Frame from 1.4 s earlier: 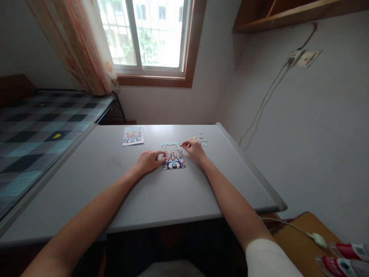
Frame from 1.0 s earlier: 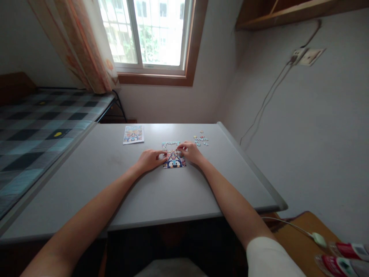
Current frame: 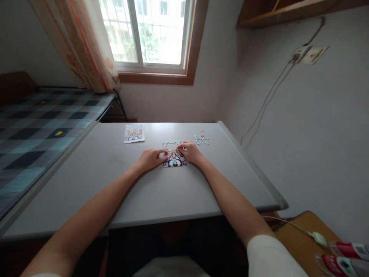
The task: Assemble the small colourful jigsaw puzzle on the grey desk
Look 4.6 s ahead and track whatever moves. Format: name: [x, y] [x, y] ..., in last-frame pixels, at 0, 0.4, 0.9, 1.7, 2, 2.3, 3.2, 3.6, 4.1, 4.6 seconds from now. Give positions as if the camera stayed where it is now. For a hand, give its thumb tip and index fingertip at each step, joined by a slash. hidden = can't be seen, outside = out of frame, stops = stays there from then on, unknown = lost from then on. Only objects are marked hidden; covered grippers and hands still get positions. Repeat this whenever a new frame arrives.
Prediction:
right hand: [178, 149]/[176, 150] [178, 150]/[176, 151] [177, 150]/[175, 152] [187, 146]/[184, 146] [186, 146]/[183, 146] [186, 146]/[183, 147] [186, 146]/[183, 146] [186, 146]/[183, 147] [186, 146]/[183, 146] [190, 138]/[187, 138]

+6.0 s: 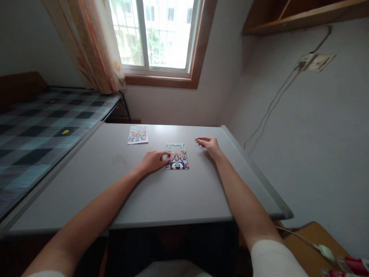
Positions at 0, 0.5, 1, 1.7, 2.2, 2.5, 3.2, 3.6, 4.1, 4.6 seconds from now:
small yellowish jigsaw piece: [196, 140] [193, 146] [193, 149] stops
right hand: [196, 140]/[197, 139] [194, 146]/[194, 145] [195, 148]/[192, 147] [195, 147]/[192, 144] [199, 146]/[194, 145] [199, 148]/[195, 148] [195, 152]/[196, 151] stops

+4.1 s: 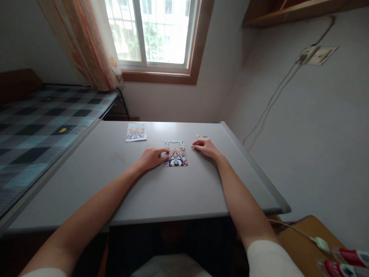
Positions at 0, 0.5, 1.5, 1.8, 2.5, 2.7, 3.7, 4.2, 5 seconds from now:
right hand: [194, 147]/[193, 146] [194, 147]/[192, 146] [194, 147]/[193, 147] [194, 147]/[193, 147] [194, 147]/[192, 147] [194, 147]/[192, 147] [202, 141]/[201, 142] [197, 137]/[198, 135] [203, 132]/[205, 131]

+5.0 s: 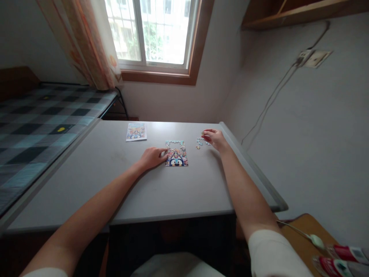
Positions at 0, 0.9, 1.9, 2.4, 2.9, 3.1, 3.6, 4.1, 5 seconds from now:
small multicoloured jigsaw piece: [204, 135] [199, 138] [175, 146] [174, 147] [173, 147] [174, 147] [173, 148] hidden hidden
right hand: [202, 132]/[205, 132] [200, 137]/[201, 136] [175, 146]/[174, 145] [174, 147]/[172, 146] [174, 147]/[173, 147] [174, 147]/[173, 148] [173, 148]/[171, 148] [178, 140]/[177, 141] [201, 140]/[199, 141]

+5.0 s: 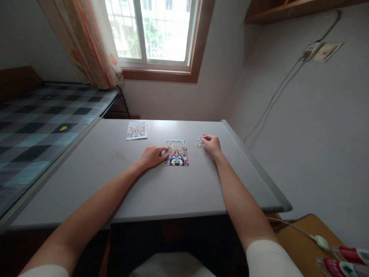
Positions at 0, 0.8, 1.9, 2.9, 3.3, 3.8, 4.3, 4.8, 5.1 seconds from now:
small yellowish jigsaw piece: [199, 146] [199, 146] [198, 146] [195, 144] [195, 143] [196, 143] [194, 143] [188, 144] [183, 148]
right hand: [202, 139]/[200, 139] [200, 142]/[198, 143] [198, 147]/[199, 146] [196, 142]/[195, 142] [197, 142]/[195, 141] [196, 141]/[197, 141] [193, 142]/[195, 142] [188, 143]/[188, 143] [183, 147]/[181, 147]

